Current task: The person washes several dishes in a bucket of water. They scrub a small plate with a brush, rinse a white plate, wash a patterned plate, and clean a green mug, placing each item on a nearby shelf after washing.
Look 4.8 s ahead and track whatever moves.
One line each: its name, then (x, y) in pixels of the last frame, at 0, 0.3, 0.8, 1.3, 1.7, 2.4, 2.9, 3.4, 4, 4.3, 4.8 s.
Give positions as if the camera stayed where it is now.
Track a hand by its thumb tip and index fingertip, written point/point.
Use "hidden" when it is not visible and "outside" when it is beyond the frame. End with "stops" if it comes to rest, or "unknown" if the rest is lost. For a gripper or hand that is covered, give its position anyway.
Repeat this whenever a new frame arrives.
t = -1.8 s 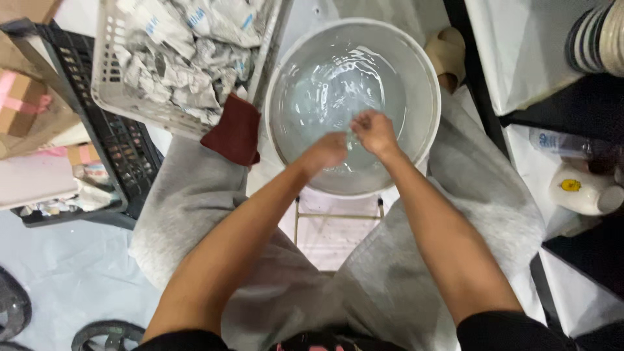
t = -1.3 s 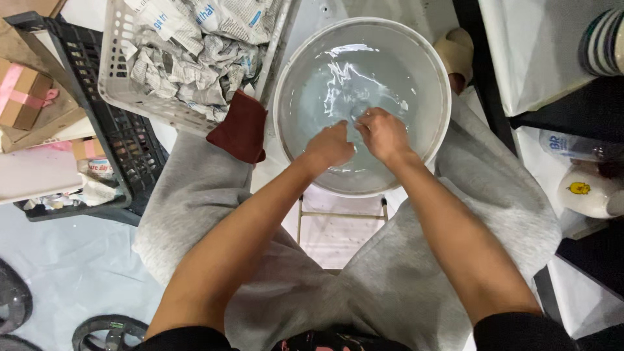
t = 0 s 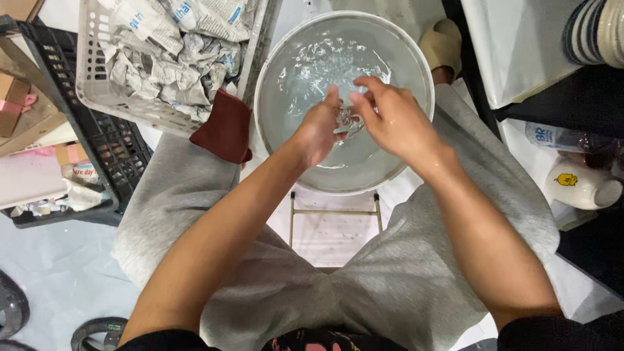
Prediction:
clear flared glass vase: (347, 117) (353, 114) (349, 98) (354, 88) (350, 102) (354, 67) (357, 87) (362, 122) (308, 67) (559, 9) hidden
left hand: (331, 88)/(351, 104) (347, 93)/(355, 110) (323, 78)/(318, 83) (321, 76)/(323, 78) (319, 77)/(322, 77) (302, 69)/(311, 69) (289, 68)/(306, 65) (316, 77)/(320, 90) (315, 68)/(313, 65) (561, 58)/outside unknown
right hand: (356, 101)/(356, 85) (351, 134)/(360, 114) (360, 123)/(361, 90) (373, 116)/(374, 105) (365, 124)/(364, 115) (359, 93)/(365, 76) (379, 124)/(379, 110) (371, 149)/(373, 139) (343, 130)/(358, 93) (479, 109)/(583, 91) (491, 121)/(598, 64)

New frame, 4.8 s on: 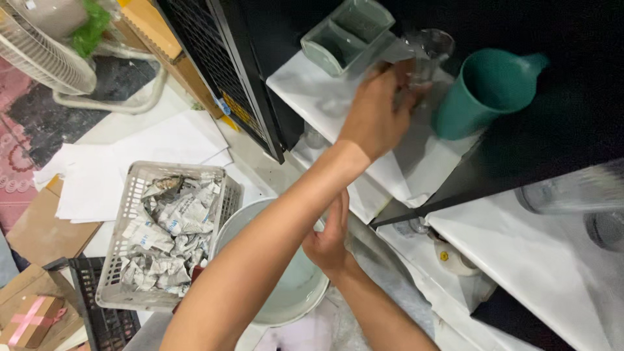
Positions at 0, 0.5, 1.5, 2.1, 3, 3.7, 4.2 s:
clear flared glass vase: (423, 59) (445, 60) hidden hidden hidden hidden hidden
left hand: (424, 89)/(414, 63) (433, 90)/(435, 58) (251, 217)/(260, 205) (286, 247)/(277, 242) (291, 240)/(287, 237) (272, 231)/(279, 239) (289, 240)/(283, 247)
right hand: (295, 215)/(325, 182) (294, 220)/(338, 184) (289, 235)/(281, 221) (289, 256)/(277, 239) (291, 257)/(285, 240) (280, 255)/(291, 248) (289, 262)/(295, 248)

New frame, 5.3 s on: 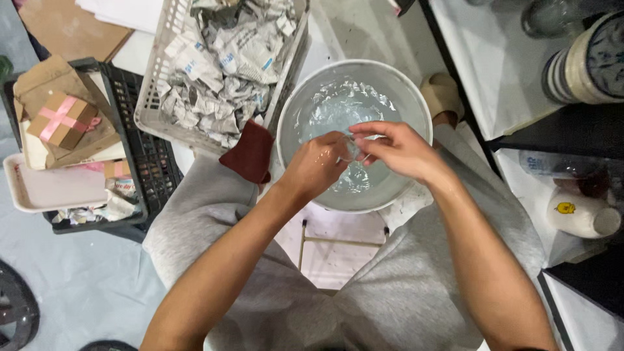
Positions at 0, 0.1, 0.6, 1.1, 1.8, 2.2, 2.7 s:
small clear glass: (350, 148) (350, 150) (346, 147) (341, 140) (354, 134) (357, 143) (364, 154)
left hand: (344, 164)/(343, 157) (343, 161)/(340, 146) (341, 161)/(339, 140) (342, 151)/(337, 123) (354, 149)/(345, 146) (358, 160)/(367, 139) (372, 177)/(377, 172)
right hand: (362, 147)/(351, 137) (357, 151)/(349, 141) (348, 146)/(350, 145) (353, 164)/(346, 145) (344, 138)/(356, 145) (358, 120)/(365, 135) (353, 134)/(361, 147)

